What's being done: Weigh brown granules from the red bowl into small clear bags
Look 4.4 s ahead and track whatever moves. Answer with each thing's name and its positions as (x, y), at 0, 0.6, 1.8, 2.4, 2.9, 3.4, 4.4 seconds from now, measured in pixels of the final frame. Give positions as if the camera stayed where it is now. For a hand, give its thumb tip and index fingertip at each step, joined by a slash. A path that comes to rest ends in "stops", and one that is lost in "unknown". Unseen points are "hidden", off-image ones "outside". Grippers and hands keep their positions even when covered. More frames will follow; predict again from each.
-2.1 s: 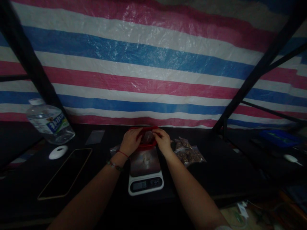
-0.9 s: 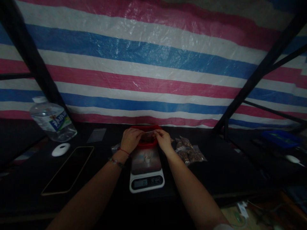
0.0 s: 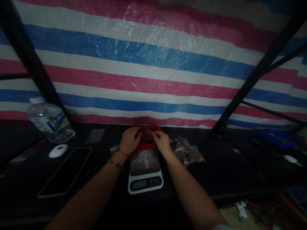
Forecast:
small clear zip bag: (147, 135) (151, 127) (122, 152) hidden hidden hidden hidden
small clear zip bag: hidden hidden (165, 133) (167, 130) (158, 126) (145, 132) (146, 136)
left hand: (141, 133)/(142, 128) (142, 134)/(138, 124) (122, 146)/(121, 142) (123, 152)/(125, 143) (145, 128)/(145, 122) (146, 133)/(146, 133) (146, 138)/(146, 141)
right hand: (153, 134)/(151, 135) (157, 129)/(155, 131) (169, 133)/(167, 131) (167, 133)/(169, 128) (159, 131)/(161, 122) (149, 136)/(148, 132) (149, 138)/(149, 142)

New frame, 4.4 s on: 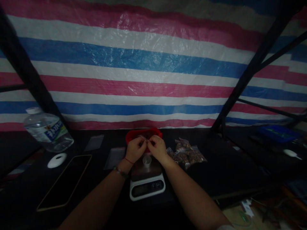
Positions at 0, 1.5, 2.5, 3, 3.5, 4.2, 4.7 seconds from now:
small clear zip bag: (145, 140) (145, 136) (146, 131) (144, 133) (146, 138) (141, 130) (119, 152)
left hand: (146, 142)/(146, 145) (138, 136)/(138, 136) (140, 137)/(136, 127) (138, 137)/(137, 128) (140, 138)/(141, 138) (131, 128)/(131, 125) (120, 146)/(123, 144)
right hand: (148, 141)/(149, 145) (155, 135)/(154, 134) (156, 133)/(156, 132) (155, 135)/(154, 134) (154, 136)/(153, 137) (151, 138)/(150, 135) (165, 140)/(165, 140)

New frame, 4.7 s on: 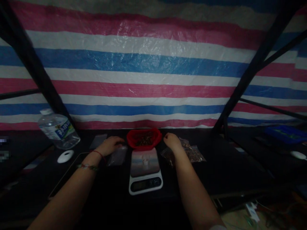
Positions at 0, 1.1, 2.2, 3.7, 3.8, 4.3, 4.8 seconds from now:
small clear zip bag: (167, 152) (149, 135) (146, 140) (148, 133) (147, 133) (139, 132) (137, 129)
left hand: (122, 144)/(124, 143) (143, 141)/(145, 139) (146, 145)/(147, 144) (132, 134)/(133, 134) (131, 134)/(133, 134) (131, 136)/(135, 131) (131, 136)/(135, 131)
right hand: (164, 139)/(164, 139) (151, 135)/(152, 134) (145, 141)/(147, 143) (155, 132)/(156, 130) (154, 131)/(154, 129) (143, 130)/(140, 129) (140, 125)/(138, 125)

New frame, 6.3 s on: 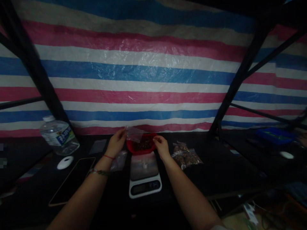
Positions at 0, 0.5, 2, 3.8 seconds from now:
small clear zip bag: (135, 134) (122, 156) (118, 154) (121, 155)
small clear zip bag: (180, 149) (178, 150) (144, 145) (156, 131)
left hand: (126, 134)/(127, 130) (119, 156)/(122, 154) (144, 144)/(144, 145) (122, 156)/(126, 152)
right hand: (154, 139)/(153, 138) (178, 147)/(181, 146) (143, 148)/(142, 145) (160, 135)/(160, 133)

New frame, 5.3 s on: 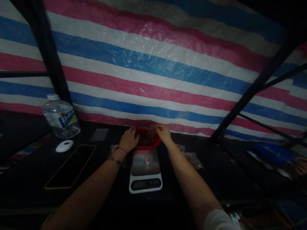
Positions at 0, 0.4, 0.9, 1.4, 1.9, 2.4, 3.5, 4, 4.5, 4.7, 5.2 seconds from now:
small clear zip bag: (152, 130) (153, 127) (143, 131) (121, 152) hidden hidden hidden hidden hidden hidden hidden
stack of empty clear zip bags: (114, 154) (114, 154) (114, 154) (120, 161) (111, 165) (105, 171) (106, 166) (111, 155) (112, 149) stops
small clear bag of brown granules: hidden hidden (182, 159) (182, 159) (182, 159) (182, 159) (182, 159) (182, 159) (179, 157) (175, 147) (147, 136)
left hand: (139, 135)/(137, 128) (140, 134)/(139, 128) (139, 127)/(135, 121) (121, 152)/(122, 150) (113, 157)/(114, 155) (104, 171)/(107, 158) (101, 161)/(104, 155) (113, 147)/(116, 145) unknown
right hand: (156, 127)/(153, 126) (157, 125)/(155, 124) (152, 132)/(152, 131) (161, 136)/(160, 135) (156, 142)/(152, 137) (116, 171)/(113, 160) (121, 161)/(120, 162) (177, 150)/(177, 147) (178, 160)/(177, 158) (175, 147)/(171, 145) (150, 138)/(147, 134)

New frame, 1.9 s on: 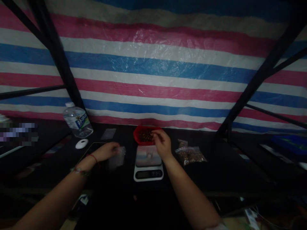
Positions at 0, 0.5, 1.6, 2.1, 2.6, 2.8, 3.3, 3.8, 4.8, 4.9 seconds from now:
stack of empty clear zip bags: (117, 158) (112, 161) (111, 156) (117, 150) (118, 145) stops
small clear bag of brown granules: (184, 153) (184, 153) (184, 153) (184, 153) (181, 151) (176, 142) (148, 133) (148, 136) (150, 138) (150, 138)
left hand: (119, 152)/(121, 150) (112, 162)/(114, 152) (108, 154)/(111, 149) (120, 144)/(122, 142) unknown
right hand: (153, 136)/(150, 132) (122, 163)/(119, 154) (125, 154)/(124, 155) (176, 144)/(177, 141) (180, 154)/(178, 152) (175, 141)/(171, 140) (152, 134)/(148, 131) (151, 138)/(148, 135) (151, 138)/(150, 140) (151, 139)/(151, 141)

